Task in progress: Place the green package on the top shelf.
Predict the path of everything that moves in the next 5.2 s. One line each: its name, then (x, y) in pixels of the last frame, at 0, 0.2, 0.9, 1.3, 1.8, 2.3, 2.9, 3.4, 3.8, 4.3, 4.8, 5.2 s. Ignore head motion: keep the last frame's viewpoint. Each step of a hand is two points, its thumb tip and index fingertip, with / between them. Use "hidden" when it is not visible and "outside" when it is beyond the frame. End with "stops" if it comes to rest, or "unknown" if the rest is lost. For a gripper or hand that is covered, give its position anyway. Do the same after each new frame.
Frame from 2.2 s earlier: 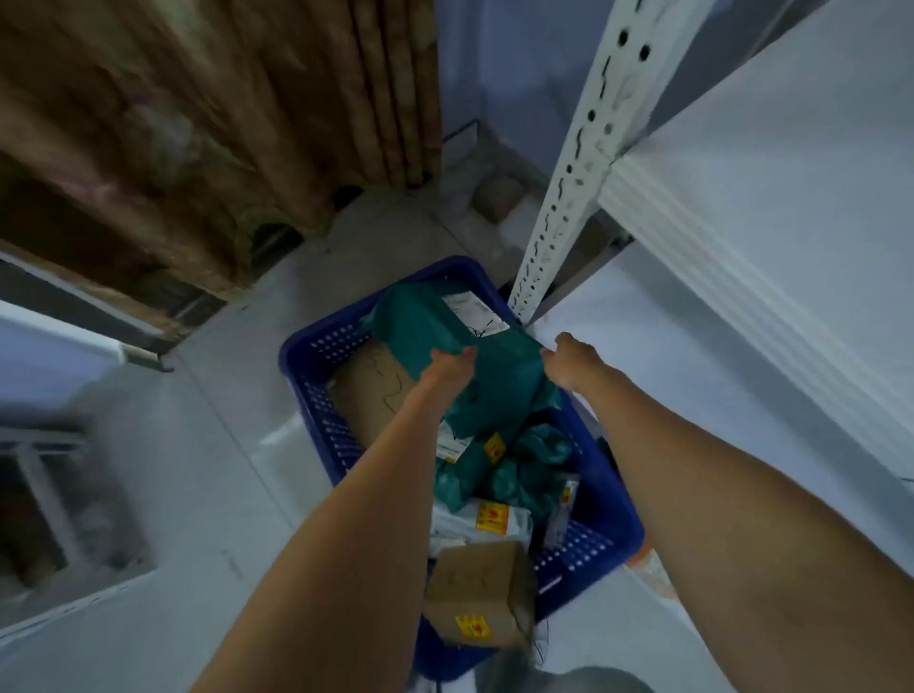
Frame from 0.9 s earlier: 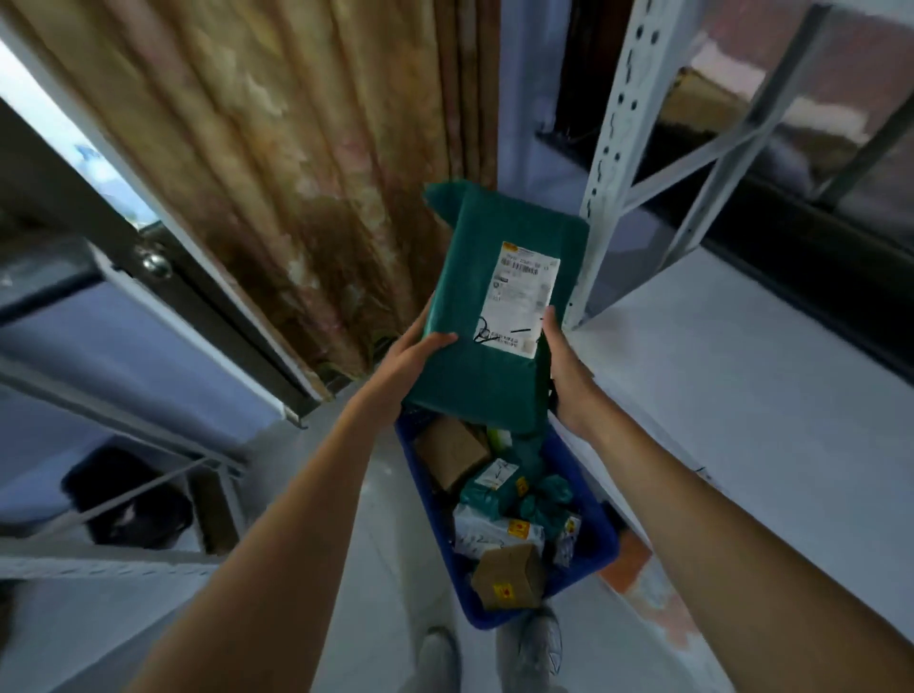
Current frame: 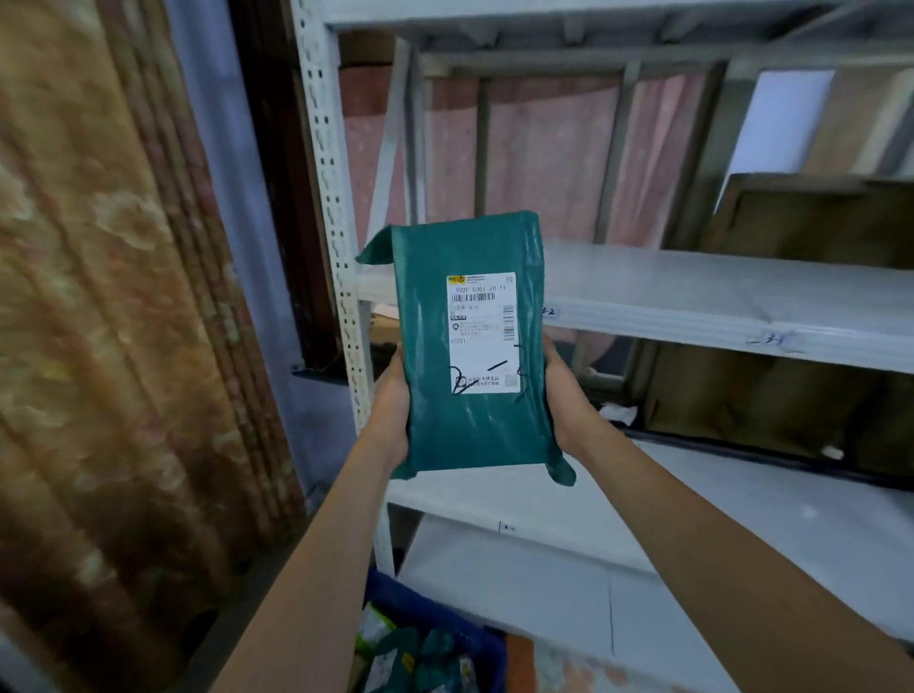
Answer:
large green package: (471, 343) (554, 299) outside outside outside outside outside outside outside hidden hidden hidden
left hand: (411, 341)/(447, 359) (487, 286)/(523, 308) (838, 116)/(895, 155) outside outside outside outside outside (631, 77)/(595, 68) (395, 426)/(367, 419) (314, 574)/(294, 577) (329, 619)/(315, 626)
right hand: (532, 328)/(491, 348) (615, 277)/(570, 305) outside outside outside outside outside outside (724, 35)/outside (439, 420)/(435, 391) (378, 541)/(379, 520) (382, 582)/(384, 565)

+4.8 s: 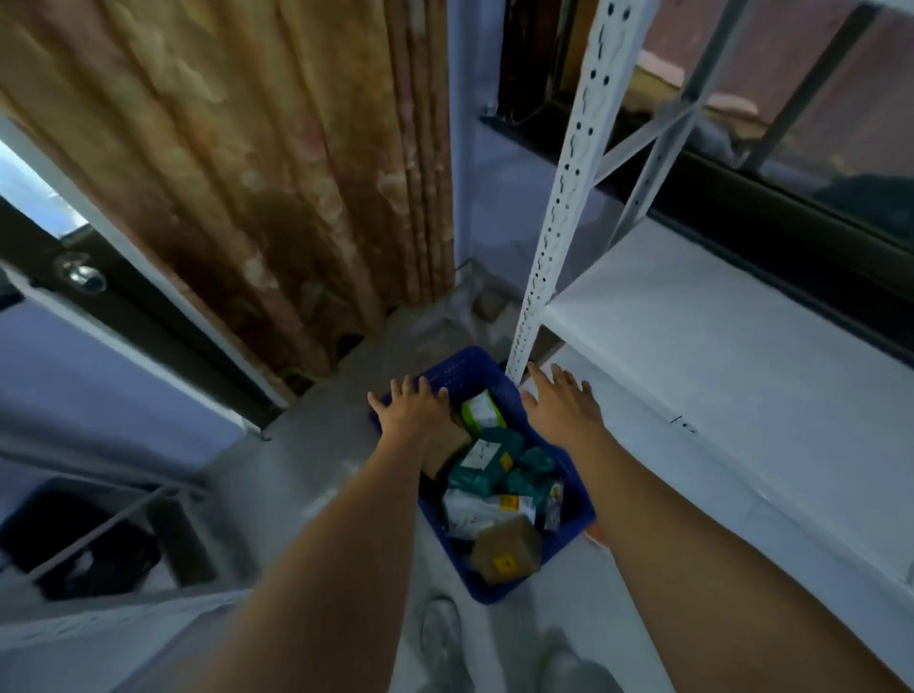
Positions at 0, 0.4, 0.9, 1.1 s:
left hand: (442, 388)/(422, 376) (446, 417)/(432, 412) (470, 452)/(458, 458) (469, 463)/(457, 463)
right hand: (524, 388)/(532, 360) (509, 412)/(515, 392) (485, 459)/(495, 452) (483, 460)/(502, 452)

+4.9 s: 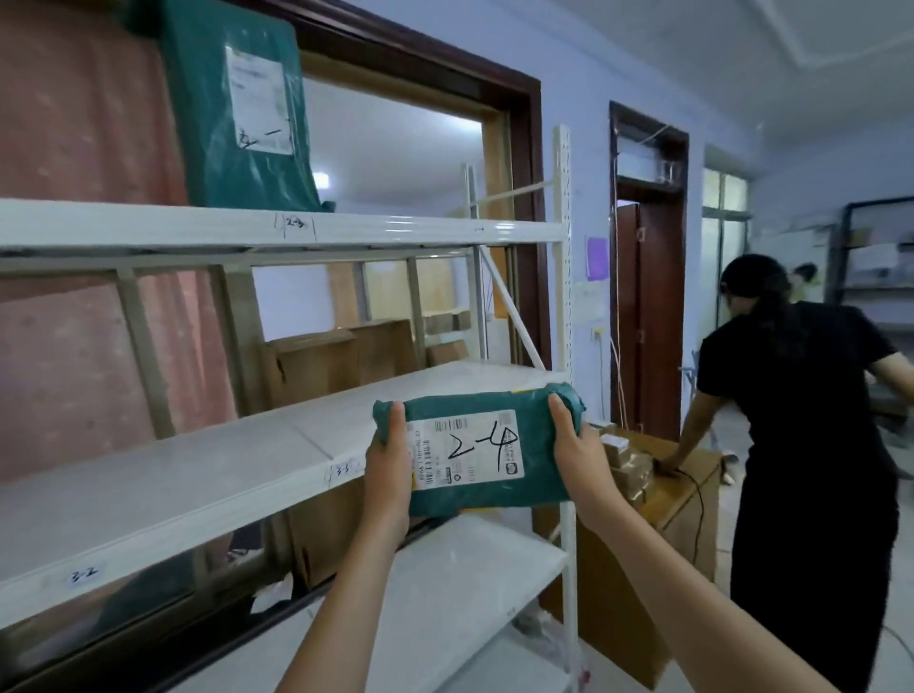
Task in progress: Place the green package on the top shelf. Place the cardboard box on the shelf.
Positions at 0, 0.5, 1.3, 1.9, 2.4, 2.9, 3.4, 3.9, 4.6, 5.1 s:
small green package marked 2-4: (478, 451) (507, 305) (531, 188) (532, 197) (532, 200) (532, 199) (536, 198) hidden hidden hidden
left hand: (400, 404)/(428, 431) (450, 273)/(467, 293) (510, 168)/(494, 170) (515, 182)/(505, 186) (506, 190)/(498, 195) (509, 178)/(491, 194) (418, 196)/(385, 180) (221, 433)/(110, 445) unknown
right hand: (549, 394)/(531, 418) (559, 268)/(545, 291) (549, 164)/(537, 180) (535, 174)/(528, 180) (536, 176)/(531, 182) (532, 164)/(529, 154) (444, 182)/(430, 165) (259, 397)/(219, 372) outside outside

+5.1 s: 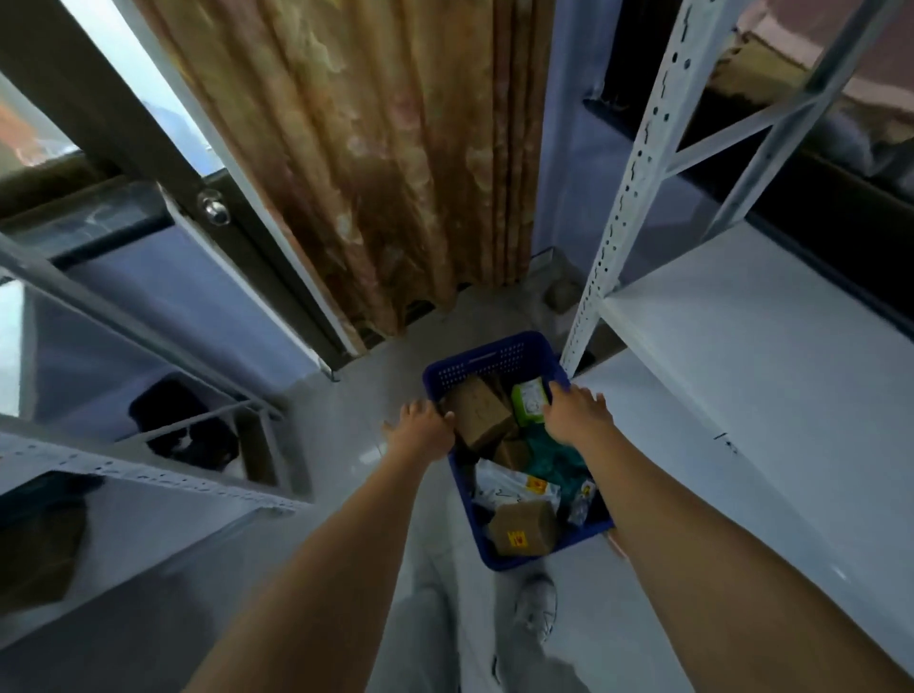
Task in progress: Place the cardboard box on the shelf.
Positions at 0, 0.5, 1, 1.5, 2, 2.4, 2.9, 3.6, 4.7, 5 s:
flat cardboard box marked 3-2: (477, 410) (477, 410) (473, 409) (486, 402) (524, 354) (568, 310) (628, 309) (862, 254) outside outside
left hand: (451, 412)/(429, 400) (461, 385)/(456, 393) (473, 422)/(470, 429) (476, 410)/(477, 416) (477, 284)/(474, 302) (529, 204)/(531, 227) (592, 155)/(600, 186) outside outside outside
right hand: (548, 403)/(556, 381) (501, 374)/(512, 368) (495, 404)/(510, 402) (502, 386)/(513, 385) (570, 324)/(586, 306) (663, 254)/(671, 272) (728, 305)/(690, 336) outside outside outside

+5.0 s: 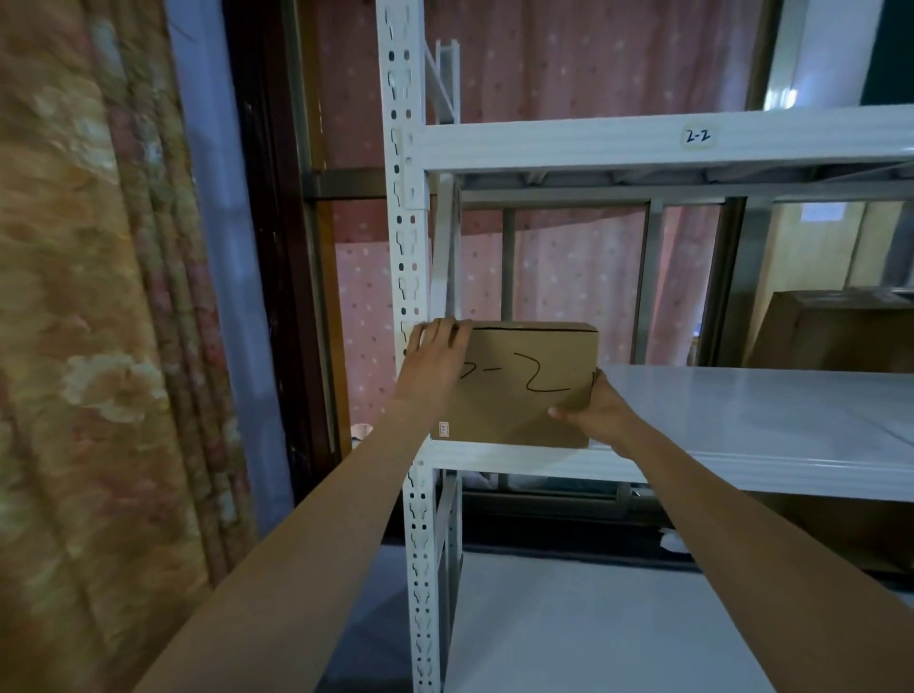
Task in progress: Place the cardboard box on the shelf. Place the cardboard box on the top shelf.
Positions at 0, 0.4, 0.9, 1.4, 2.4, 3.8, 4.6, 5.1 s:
left hand: (437, 374)/(462, 323) (431, 386)/(460, 316) (490, 506)/(471, 455) outside outside outside outside outside
right hand: (544, 415)/(573, 373) (547, 410)/(594, 366) (523, 534)/(543, 479) outside outside outside outside outside

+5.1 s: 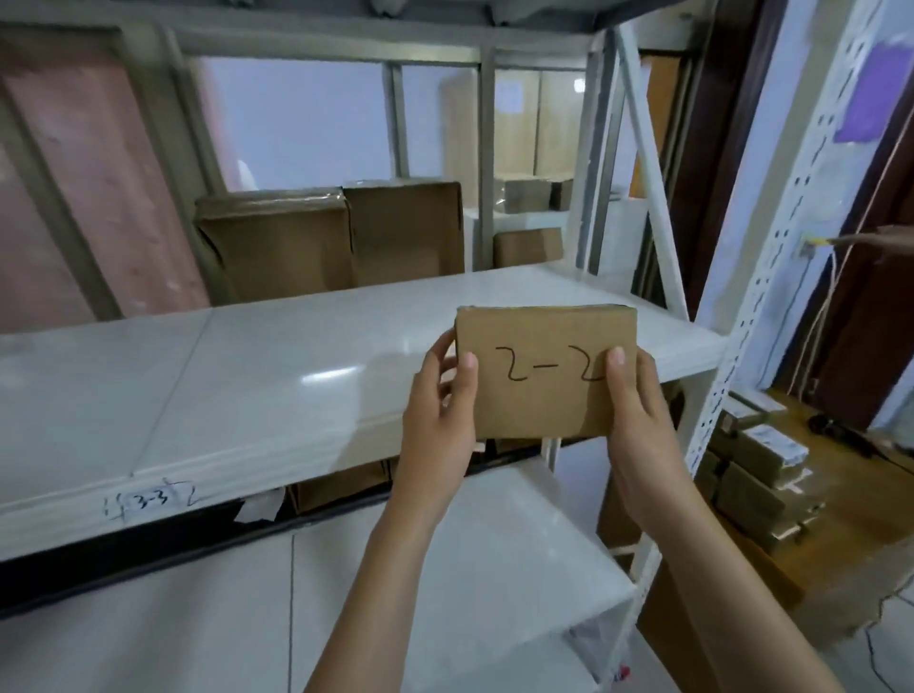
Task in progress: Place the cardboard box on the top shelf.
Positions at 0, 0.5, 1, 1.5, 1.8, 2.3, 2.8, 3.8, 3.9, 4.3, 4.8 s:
small cardboard box marked 2-2: (546, 372) (424, 259) (168, 299) outside hidden hidden hidden hidden hidden hidden hidden
left hand: (468, 350)/(464, 322) (338, 239)/(355, 228) outside/(10, 251) unknown
right hand: (619, 347)/(610, 330) (492, 228)/(472, 221) (263, 242)/(251, 235) outside unknown

